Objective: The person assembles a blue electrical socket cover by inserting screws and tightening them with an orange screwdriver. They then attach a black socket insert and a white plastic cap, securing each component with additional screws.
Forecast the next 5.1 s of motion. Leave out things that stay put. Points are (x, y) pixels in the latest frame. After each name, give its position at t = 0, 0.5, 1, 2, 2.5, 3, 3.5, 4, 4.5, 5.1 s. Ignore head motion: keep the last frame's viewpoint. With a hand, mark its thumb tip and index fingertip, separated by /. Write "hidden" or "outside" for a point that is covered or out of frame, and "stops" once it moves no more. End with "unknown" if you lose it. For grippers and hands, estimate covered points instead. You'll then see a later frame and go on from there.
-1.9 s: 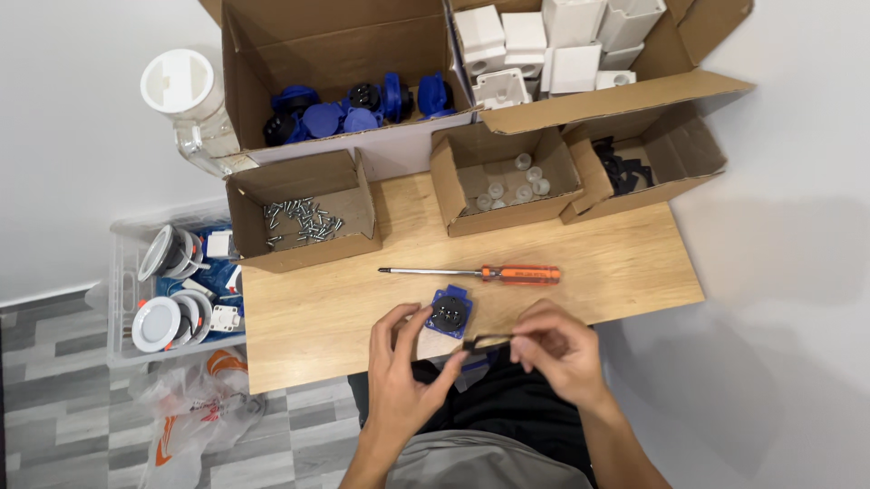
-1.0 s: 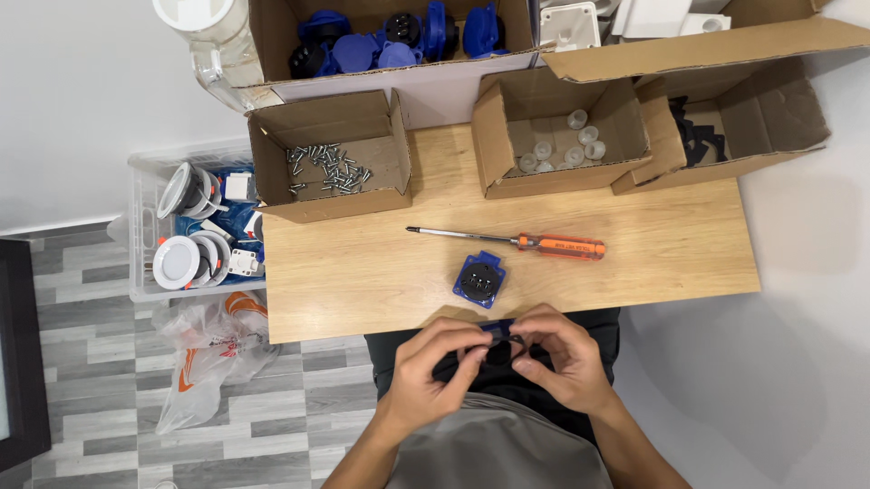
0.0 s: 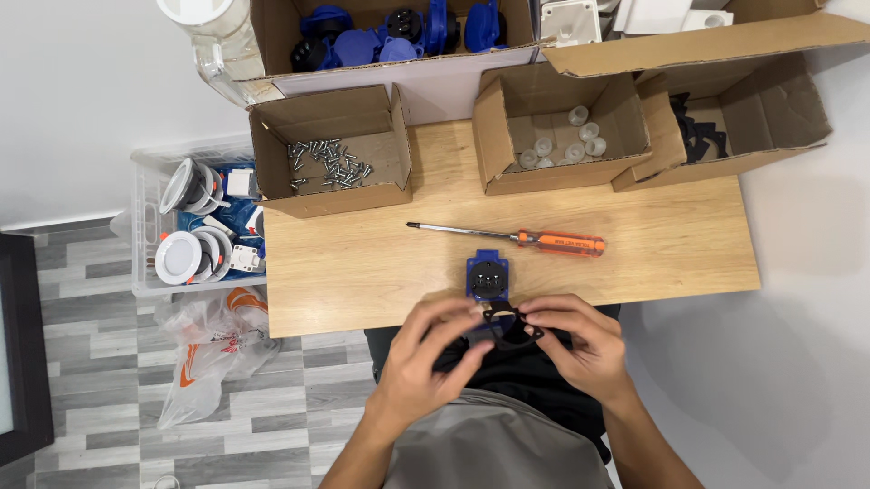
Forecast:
black rubber gasket: (510, 326) (492, 290) (490, 271) (488, 269) (488, 273) (485, 275) (485, 275) (482, 276) (482, 279) (496, 287)
left hand: (486, 342)/(477, 315) (470, 298)/(485, 298) (467, 272)/(478, 267) (465, 272)/(477, 266) (463, 279)/(475, 274) (474, 299)/(474, 270) (479, 302)/(478, 296) (471, 302)/(474, 305) (475, 307)/(472, 307) (489, 305)/(484, 284)
right hand: (531, 327)/(530, 321) (516, 296)/(511, 294) (513, 270)/(504, 268) (513, 268)/(503, 267) (512, 271)/(503, 271) (502, 300)/(501, 281) (509, 292)/(501, 293) (505, 292)/(501, 295) (504, 297)/(501, 298) (517, 274)/(504, 264)

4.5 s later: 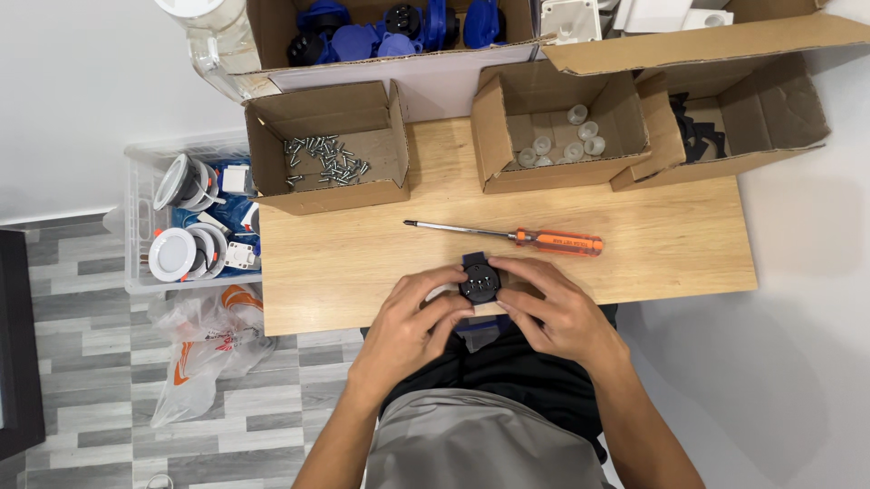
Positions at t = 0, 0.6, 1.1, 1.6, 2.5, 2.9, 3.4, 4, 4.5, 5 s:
blue socket cover with black insert: (478, 280) (492, 286) (492, 289) (491, 289) (491, 293) (492, 295) (486, 296) (487, 294) (486, 291) (463, 288)
black rubber gasket: (478, 280) (492, 289) (494, 292) (491, 292) (491, 296) (493, 296) (488, 295) (490, 295) (489, 292) (463, 286)
white plastic socket housing: hidden hidden hidden hidden hidden outside outside outside outside (574, 253)
left hand: (471, 308)/(468, 309) (485, 307)/(480, 285) (488, 310)/(481, 275) (476, 289)/(480, 266) (475, 289)/(480, 270) (491, 322)/(497, 257) (497, 318)/(489, 266) (496, 317)/(491, 264) (494, 314)/(489, 263) (482, 316)/(456, 253)
right hand: (500, 299)/(497, 299) (514, 275)/(500, 265) (514, 278)/(505, 270) (515, 279)/(504, 271) (512, 282)/(503, 274) (514, 283)/(503, 273) (644, 126)/(653, 96) outside outside (566, 293)/(601, 211)

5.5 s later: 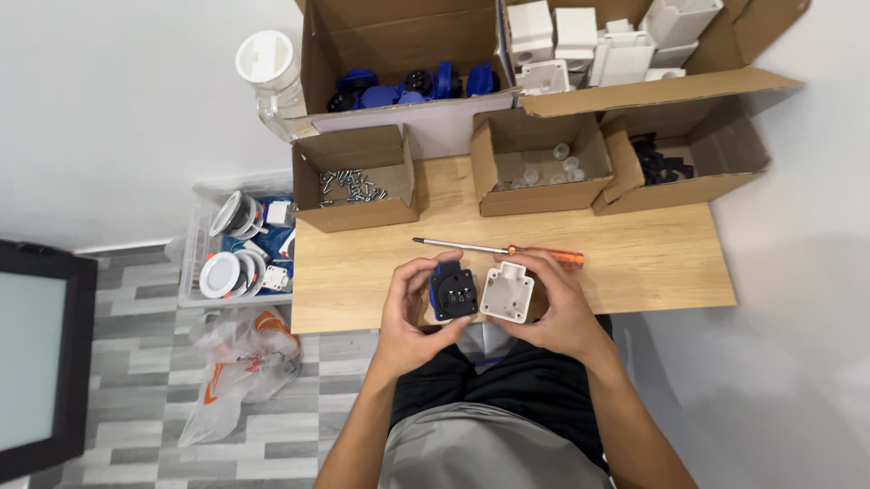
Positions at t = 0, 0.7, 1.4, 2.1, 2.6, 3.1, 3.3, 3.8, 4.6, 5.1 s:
blue socket cover with black insert: (453, 292) (469, 279) (483, 281) (481, 282) (481, 280) (477, 280) (477, 281) (478, 281) (477, 277) (465, 274)
black rubber gasket: (455, 292) (477, 278) hidden hidden hidden hidden hidden hidden hidden hidden
white plastic socket housing: (507, 293) (495, 283) (494, 277) (488, 283) (482, 280) (478, 281) (478, 283) (480, 283) (479, 278) (465, 278)
small translucent white cap: hidden hidden hidden hidden hidden hidden hidden hidden (532, 160) (548, 209)
left hand: (473, 320)/(438, 266) (489, 308)/(455, 255) (496, 293)/(486, 257) (494, 295)/(487, 259) (491, 295)/(485, 263) (487, 300)/(484, 272) (486, 301)/(485, 273) (487, 303)/(487, 271) (482, 294)/(487, 268) (483, 296)/(467, 259)
right hand: (490, 319)/(502, 258) (486, 315)/(491, 245) (485, 313)/(493, 250) (486, 314)/(493, 253) (481, 307)/(489, 251) (533, 205)/(529, 156) (534, 157)/(537, 138) (558, 175)/(566, 160) (532, 168)/(529, 165) (536, 221)/(540, 200)

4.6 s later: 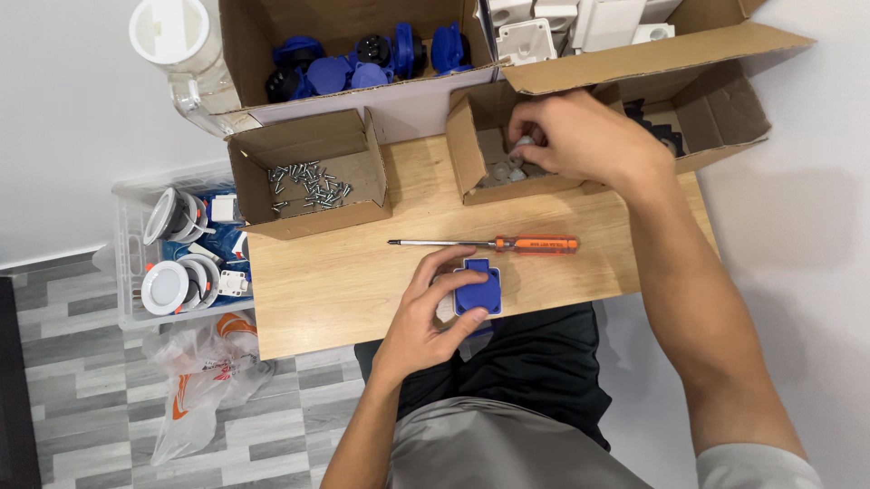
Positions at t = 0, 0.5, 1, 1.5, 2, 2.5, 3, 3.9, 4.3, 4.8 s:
blue socket cover with black insert: (476, 289) (462, 287) (456, 289) (456, 288) (450, 288) (446, 293) (445, 298) (445, 304) stops
white plastic socket housing: (477, 291) (462, 291) (458, 294) (460, 291) (454, 290) (453, 293) stops
small translucent white cap: (523, 147) (551, 208) (497, 267) (489, 276) (486, 281) (483, 282) stops
left hand: (483, 310)/(485, 278) (484, 311)/(461, 269) (479, 303)/(466, 264) (487, 301)/(459, 257) (487, 304)/(455, 260) (487, 309)/(454, 266) (488, 314)/(455, 271) (486, 315)/(454, 278) stops
right hand: (524, 157)/(519, 151) (537, 222)/(543, 200) (505, 276)/(493, 259) (496, 282)/(483, 266) (490, 288)/(478, 271) (484, 285)/(478, 272) (485, 278)/(491, 283) (479, 278)/(492, 299) (481, 302)/(485, 281) (483, 277)/(492, 297)

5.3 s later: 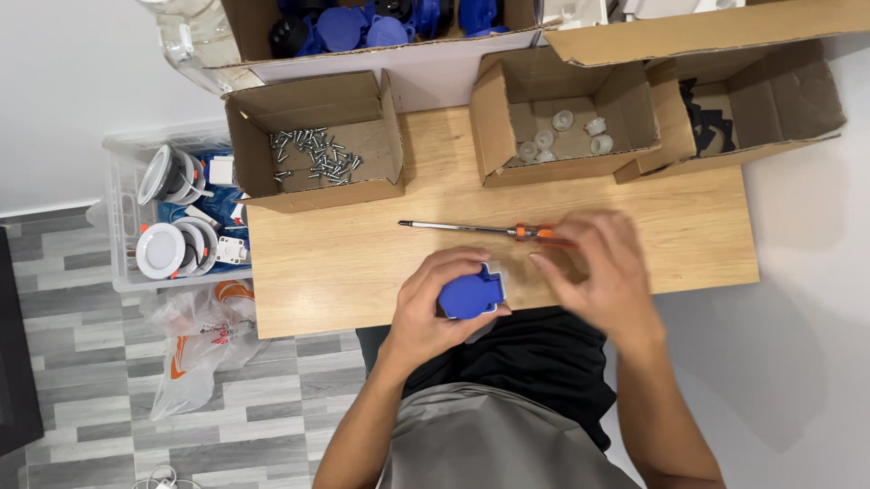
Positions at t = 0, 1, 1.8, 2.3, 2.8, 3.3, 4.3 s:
orange-handled screwdriver: (510, 231) (531, 163) (378, 149) (370, 152) (456, 189) (508, 214) (543, 275)
small silver screw: hidden hidden hidden (279, 154) (314, 147) (359, 151) (387, 258)
left hand: (508, 304)/(482, 266) (502, 323)/(480, 267) (496, 313)/(474, 260) (496, 314)/(475, 260) (502, 326)/(472, 262) (457, 309)/(442, 270) (394, 263)/(389, 247)
right hand: (532, 256)/(549, 235) (596, 198)/(627, 172) (403, 163)/(405, 148) (393, 170)/(391, 155) (491, 226)/(519, 208) (570, 251)/(606, 243) (615, 302)/(639, 286)

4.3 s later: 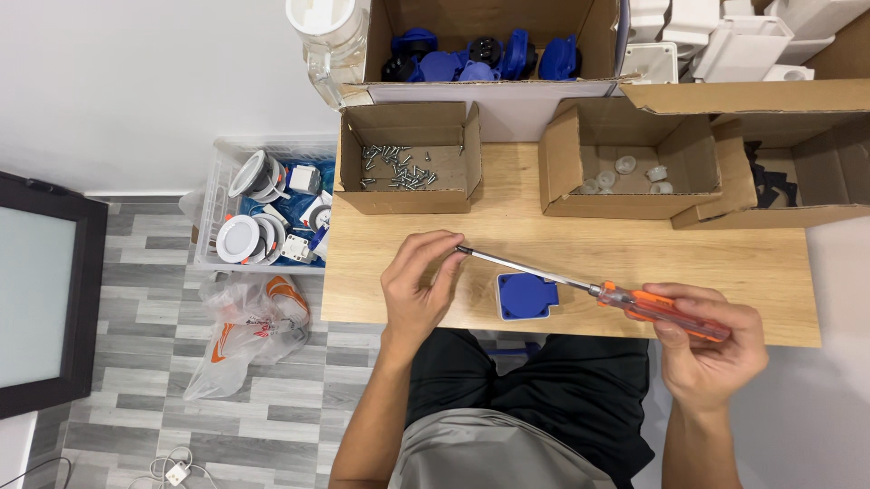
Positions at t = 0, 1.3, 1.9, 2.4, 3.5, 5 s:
orange-handled screwdriver: (593, 289) (611, 293) (642, 271) (644, 237) (604, 232) (591, 226)
small silver screw: (454, 249) (466, 268) (503, 278) (562, 259) stops
left hand: (461, 253)/(460, 237) (475, 270)/(472, 263) (527, 285)/(521, 269) (556, 305)/(540, 253) (563, 322)/(551, 264) (561, 321)/(548, 262)
right hand: (663, 320)/(688, 309) (685, 326)/(795, 293) (733, 277)/(754, 235) (684, 242)/(816, 146) (563, 241)/(657, 139) (614, 232)/(638, 129)

